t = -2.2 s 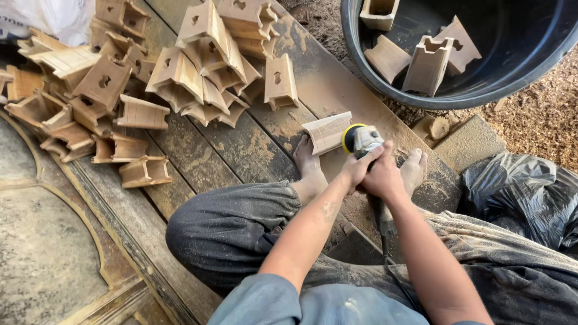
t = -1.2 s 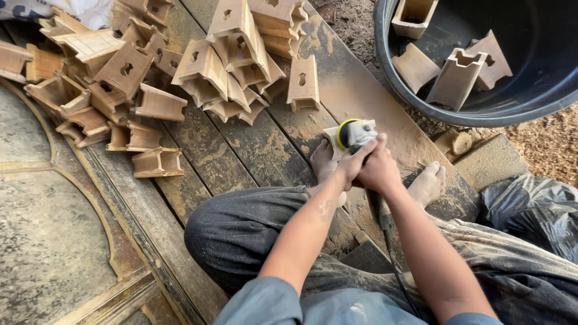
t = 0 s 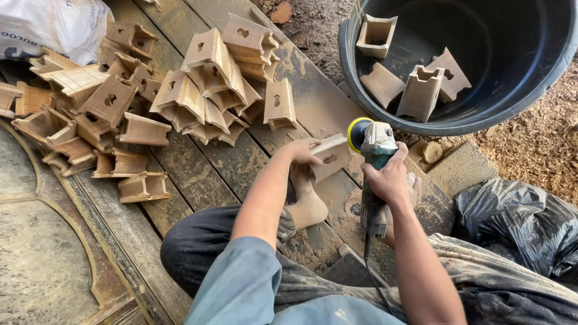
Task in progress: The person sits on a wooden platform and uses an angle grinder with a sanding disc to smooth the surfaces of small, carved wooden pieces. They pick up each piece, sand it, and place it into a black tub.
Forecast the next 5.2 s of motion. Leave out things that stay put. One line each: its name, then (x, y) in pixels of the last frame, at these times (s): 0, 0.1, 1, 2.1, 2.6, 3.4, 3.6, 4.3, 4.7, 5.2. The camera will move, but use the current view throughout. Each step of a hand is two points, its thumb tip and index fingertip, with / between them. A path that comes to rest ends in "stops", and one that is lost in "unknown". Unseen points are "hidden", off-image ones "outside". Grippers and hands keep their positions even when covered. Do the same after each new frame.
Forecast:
angle grinder with yellow sanding disc: (377, 153) (378, 154) (309, 160) (344, 153) (350, 158) (330, 171) (347, 169) (358, 161) (324, 166) (323, 156)
left hand: (323, 169)/(321, 146) (320, 158)/(321, 142) (324, 151)/(318, 166) (365, 144)/(355, 158) (372, 149)/(359, 160) (343, 163)/(338, 173) (367, 164)/(360, 172) (377, 155)/(368, 165) (343, 151)/(335, 163) (333, 151)/(316, 158)
right hand: (366, 166)/(402, 143) (366, 167)/(402, 144) (309, 171)/(322, 148) (344, 160)/(362, 146) (344, 165)/(363, 152) (338, 178)/(363, 161) (339, 179)/(366, 162) (347, 171)/(374, 156) (324, 176)/(339, 157) (323, 161)/(338, 146)

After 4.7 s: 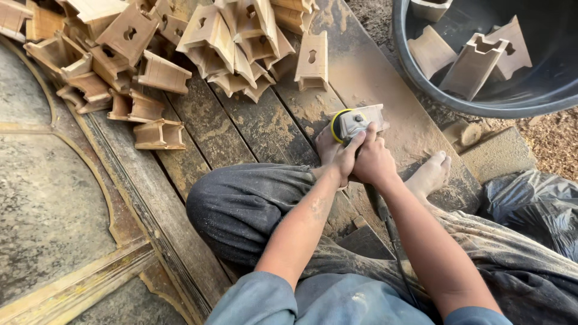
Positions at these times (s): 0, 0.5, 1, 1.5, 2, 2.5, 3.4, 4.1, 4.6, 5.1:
angle grinder with yellow sanding disc: (358, 133) (357, 121) (367, 113) (398, 133) (389, 138) (429, 137) (360, 121) (396, 116) (380, 120) (363, 125)
left hand: (386, 117)/(369, 130) (374, 116)/(348, 123) (399, 99)/(382, 114) (432, 132)/(412, 140) (407, 137)/(395, 148) (346, 139)/(347, 107) (362, 127)/(357, 131) (417, 111)/(393, 127) (405, 114)/(382, 130) (387, 115)/(369, 130)
right hand: (355, 143)/(373, 125) (358, 126)/(375, 113) (367, 120)/(386, 105) (388, 147)/(414, 129) (384, 153)/(408, 135) (411, 151)/(447, 132) (354, 130)/(374, 110) (381, 132)/(412, 118) (366, 138)/(396, 121) (347, 143)/(377, 125)

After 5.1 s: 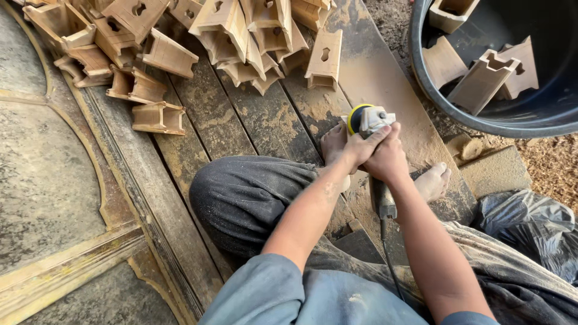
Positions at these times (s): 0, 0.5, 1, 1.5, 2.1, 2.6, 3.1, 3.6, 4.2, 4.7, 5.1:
angle grinder with yellow sanding disc: (375, 130) (369, 132) (364, 132) (375, 139) (375, 151) (367, 150) (368, 149) (398, 143) (401, 127) (417, 144) (448, 135)
left hand: (402, 123)/(379, 135) (395, 128)/(374, 139) (385, 124)/(367, 136) (392, 131)/(366, 141) (403, 148)/(385, 153) (392, 148)/(375, 154) (394, 145)/(378, 153) (426, 143)/(402, 153) (430, 124)/(398, 136) (351, 104)/(344, 116) (359, 147)/(363, 113)
right hand: (357, 146)/(389, 131) (355, 152)/(386, 130) (350, 152)/(378, 129) (357, 160)/(391, 142) (356, 178)/(393, 150) (351, 169)/(385, 147) (353, 170)/(386, 147) (378, 165)/(413, 147) (383, 143)/(415, 129) (404, 158)/(434, 139) (426, 145)/(470, 130)

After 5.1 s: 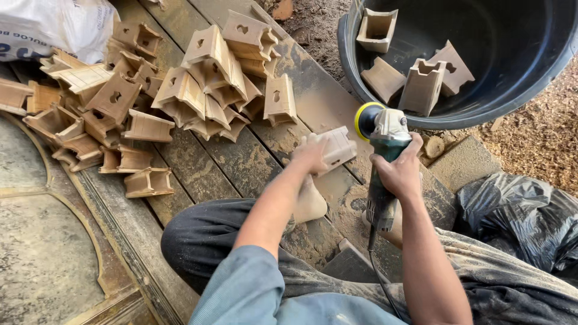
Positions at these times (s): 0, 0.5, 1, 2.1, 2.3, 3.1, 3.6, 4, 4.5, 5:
angle grinder with yellow sanding disc: (390, 143) (397, 139) (472, 134) (420, 126) (384, 134) (316, 149) (354, 143) (326, 148) (319, 150) (325, 157)
carved hollow wooden piece: (331, 150) (335, 149) (353, 106) (380, 65) stops
carved hollow wooden piece: (279, 99) (279, 99) (279, 99) (322, 145) (329, 149) (316, 156) stops
left hand: (330, 169)/(327, 138) (332, 169)/(328, 133) (347, 109)/(338, 106) (310, 166)/(312, 132) (320, 171)/(319, 136) (316, 144)/(315, 153) (368, 134)/(358, 152) (323, 135)/(311, 153) (314, 134)/(310, 152) (329, 143)/(324, 157)
right hand: (373, 155)/(409, 134) (382, 147)/(419, 129) (450, 138)/(503, 127) (393, 133)/(442, 115) (364, 150)/(402, 125) (310, 166)/(327, 141) (344, 159)/(371, 140) (319, 169)/(345, 145) (313, 168)/(337, 143) (315, 185)/(341, 152)

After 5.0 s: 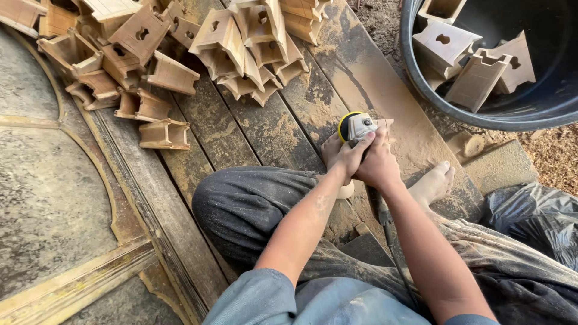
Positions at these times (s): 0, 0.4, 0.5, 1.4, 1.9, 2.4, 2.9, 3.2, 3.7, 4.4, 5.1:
angle grinder with yellow sanding disc: (363, 135) (394, 141) (371, 140) (393, 146) (376, 148) (358, 138) (371, 138) (416, 150) (421, 143) (384, 120) (392, 130)
left hand: (377, 122)/(360, 135) (418, 137)/(396, 146) (396, 137)/(379, 148) (422, 145)/(402, 153) (399, 146)/(385, 157) (379, 126)/(360, 135) (398, 134)/(381, 145) (388, 144)/(371, 143) (356, 135)/(356, 122) (412, 110)/(388, 130) (425, 120)/(401, 136)
right hand: (346, 164)/(379, 133) (372, 159)/(406, 142) (353, 163)/(387, 139) (378, 163)/(409, 148) (360, 169)/(393, 145) (347, 160)/(374, 132) (357, 162)/(390, 137) (399, 166)/(435, 146) (402, 157)/(438, 139) (372, 134)/(397, 120) (383, 144)/(407, 131)

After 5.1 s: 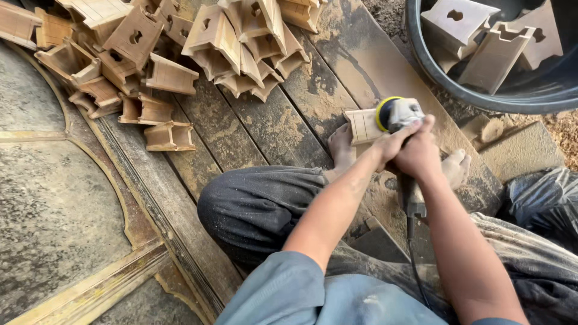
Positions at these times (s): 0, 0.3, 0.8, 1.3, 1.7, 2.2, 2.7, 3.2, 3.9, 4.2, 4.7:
angle grinder with yellow sanding disc: (406, 124) (375, 125) (384, 134) (395, 142) (411, 145) (397, 146) (381, 145) (379, 136) (378, 130) (443, 138) (428, 123)
left hand: (443, 115)/(416, 130) (395, 123)/(368, 130) (406, 133)/(373, 130) (430, 138)/(404, 152) (442, 147)/(417, 155) (435, 144)/(411, 155) (414, 139)/(394, 150) (403, 138)/(369, 131) (391, 130)/(366, 127) (385, 148)/(374, 114) (367, 115)/(367, 101)
right hand: (396, 138)/(423, 124) (365, 141)/(393, 119) (372, 149)/(401, 131) (378, 155)/(413, 140) (394, 155)/(429, 143) (387, 159)/(413, 144) (374, 160)/(398, 140) (376, 148)/(397, 131) (368, 153)/(393, 127) (425, 148)/(465, 134) (411, 140)/(453, 115)

